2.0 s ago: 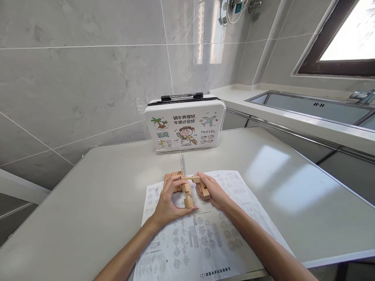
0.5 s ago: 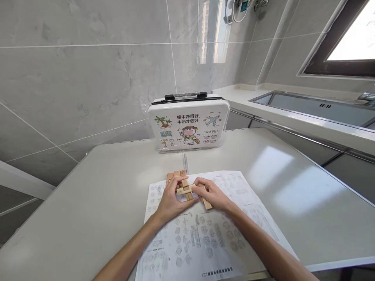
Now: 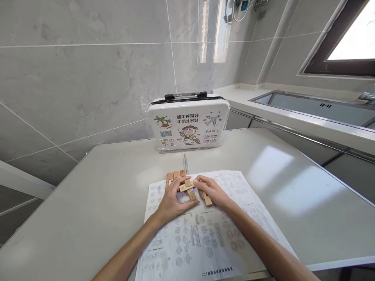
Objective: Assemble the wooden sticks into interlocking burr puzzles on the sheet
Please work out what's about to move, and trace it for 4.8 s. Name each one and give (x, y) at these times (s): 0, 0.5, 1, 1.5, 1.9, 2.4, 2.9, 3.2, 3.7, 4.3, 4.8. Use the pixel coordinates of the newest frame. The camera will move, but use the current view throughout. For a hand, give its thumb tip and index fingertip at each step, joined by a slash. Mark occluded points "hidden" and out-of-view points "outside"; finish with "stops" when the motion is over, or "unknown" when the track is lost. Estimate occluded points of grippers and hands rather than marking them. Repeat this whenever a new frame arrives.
chunky light wooden burr puzzle: (189, 189) (185, 182) (179, 178) (185, 182) (188, 185) (189, 188) (189, 188) (189, 187) (188, 185) (191, 184) (217, 165)
light notched wooden stick: (206, 197) (207, 187) (195, 175) (204, 181) (203, 186) (202, 188) hidden hidden hidden hidden hidden
left hand: (199, 202)/(191, 179) (193, 190)/(186, 174) (187, 184)/(180, 170) (194, 192)/(186, 173) (195, 197)/(189, 176) (196, 199)/(190, 178) (196, 197)/(193, 179) (196, 198)/(192, 179) (195, 197)/(190, 177) (193, 194)/(189, 174) (185, 184)/(180, 173)
right hand: (194, 181)/(196, 189) (200, 172)/(199, 182) (200, 173)/(196, 173) (196, 178)/(198, 181) (194, 181)/(199, 183) (193, 184)/(197, 186) (192, 186)/(195, 187) (194, 185)/(195, 187) (195, 180)/(195, 188) (196, 177)/(199, 193) (216, 164)/(214, 170)

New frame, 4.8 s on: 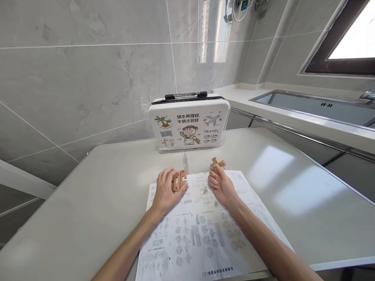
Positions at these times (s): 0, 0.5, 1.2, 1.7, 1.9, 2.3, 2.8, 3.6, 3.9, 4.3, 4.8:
chunky light wooden burr puzzle: (217, 165) (227, 167) stops
flat-slat wooden cross puzzle: (183, 178) (183, 178) (183, 181) (182, 181) (183, 181) (188, 184) (191, 185) (197, 174) (198, 175) (198, 175) (190, 182)
flat slotted wooden slat: (176, 181) (176, 181) (178, 185) (178, 184) (178, 184) (183, 187) (184, 186) (186, 186) (187, 185) (185, 180) (186, 175)
left hand: (185, 184)/(180, 173) (187, 187)/(182, 171) (187, 189)/(184, 171) (188, 188)/(183, 171) (188, 189)/(183, 171) (193, 196)/(191, 175) (176, 178)/(177, 180) (187, 189)/(182, 187) (185, 186)/(184, 187) (183, 183)/(184, 183) (182, 181)/(184, 179)
right hand: (216, 164)/(215, 170) (225, 167)/(222, 170) (225, 164)/(224, 170) (219, 166)/(219, 170) (207, 170)/(210, 175) (197, 177)/(200, 180) (191, 194)/(192, 176) (197, 178)/(202, 168) (202, 174)/(203, 167) (202, 173)/(199, 167) (192, 182)/(191, 187)

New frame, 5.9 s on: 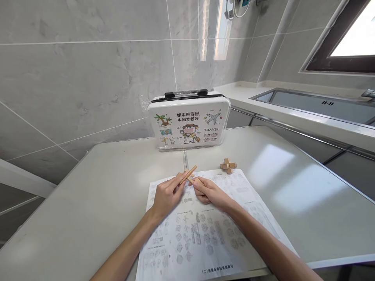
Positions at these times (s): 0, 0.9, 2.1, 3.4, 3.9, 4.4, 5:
flat-slat wooden cross puzzle: (192, 181) (192, 179) (191, 177) (199, 169) (196, 173) (191, 178) (192, 180)
flat slotted wooden slat: (188, 175) (197, 181) (197, 179) hidden hidden hidden hidden
flat notched wooden slat: (177, 180) (177, 180) (177, 180) (177, 176) (183, 171) (191, 177) (195, 177)
left hand: (184, 184)/(188, 172) (187, 190)/(195, 181) (185, 189)/(193, 180) (178, 178)/(174, 184) (181, 179)/(185, 174) (187, 183)/(194, 177) (188, 184)/(189, 177)
right hand: (193, 181)/(198, 188) (189, 186)/(203, 196) (190, 184)/(197, 197) (197, 175)/(197, 182) (197, 179)/(198, 187) (195, 185)/(193, 186) (195, 187)/(193, 189)

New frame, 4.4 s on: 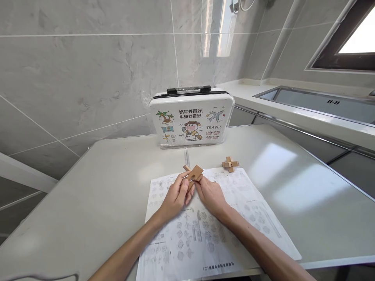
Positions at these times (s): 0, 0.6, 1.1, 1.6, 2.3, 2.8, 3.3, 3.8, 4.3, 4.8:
left hand: (189, 180)/(196, 175) (189, 182)/(191, 174) (189, 180)/(190, 175) (188, 179)/(184, 172) (187, 177)/(182, 180) (187, 177)/(181, 185) (182, 179)/(181, 178) (186, 182)/(193, 175) (195, 189)/(186, 166) (191, 181)/(185, 166)
right hand: (197, 182)/(194, 183) (196, 185)/(194, 186) (197, 186)/(194, 188) (195, 185)/(195, 189) (194, 184)/(194, 189) (193, 184)/(194, 189) (197, 178)/(198, 188) (194, 178)/(192, 185) (193, 178)/(192, 186) (189, 183)/(192, 195)

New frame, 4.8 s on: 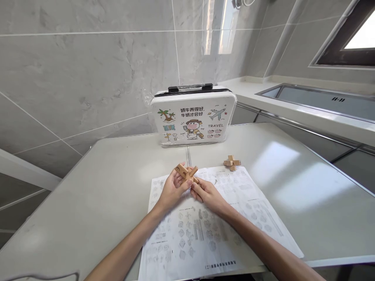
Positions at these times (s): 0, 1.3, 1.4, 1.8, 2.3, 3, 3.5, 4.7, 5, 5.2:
flat-slat wooden cross puzzle: (187, 174) (196, 165) (202, 162) (211, 159) (215, 159) stops
left hand: (192, 179)/(187, 164) (180, 167)/(180, 161) (180, 167)/(180, 162) (184, 169)/(183, 168) (185, 171)/(185, 169) (187, 173)/(185, 171) (191, 179)/(191, 184) stops
right hand: (191, 181)/(194, 193) (200, 171)/(195, 178) (205, 167)/(201, 172) (213, 162)/(212, 166) (216, 161)/(220, 167) (205, 165)/(207, 172) (203, 168)/(206, 174) stops

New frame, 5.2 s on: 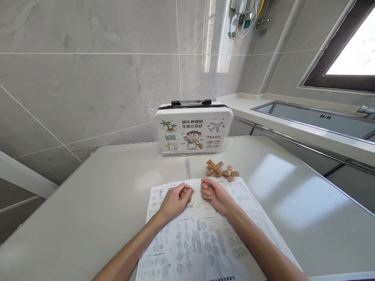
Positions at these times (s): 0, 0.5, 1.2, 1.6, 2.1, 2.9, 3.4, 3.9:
chunky light wooden burr puzzle: (230, 173) (230, 173) (230, 173) (230, 173) (230, 173) (231, 172) (232, 171) (210, 173)
right hand: (202, 179)/(205, 183) (202, 179)/(206, 184) (202, 179)/(206, 183) (216, 171)/(217, 181) (225, 170)/(226, 183) (227, 168)/(227, 179) (230, 166)/(227, 174) (204, 178)/(206, 188)

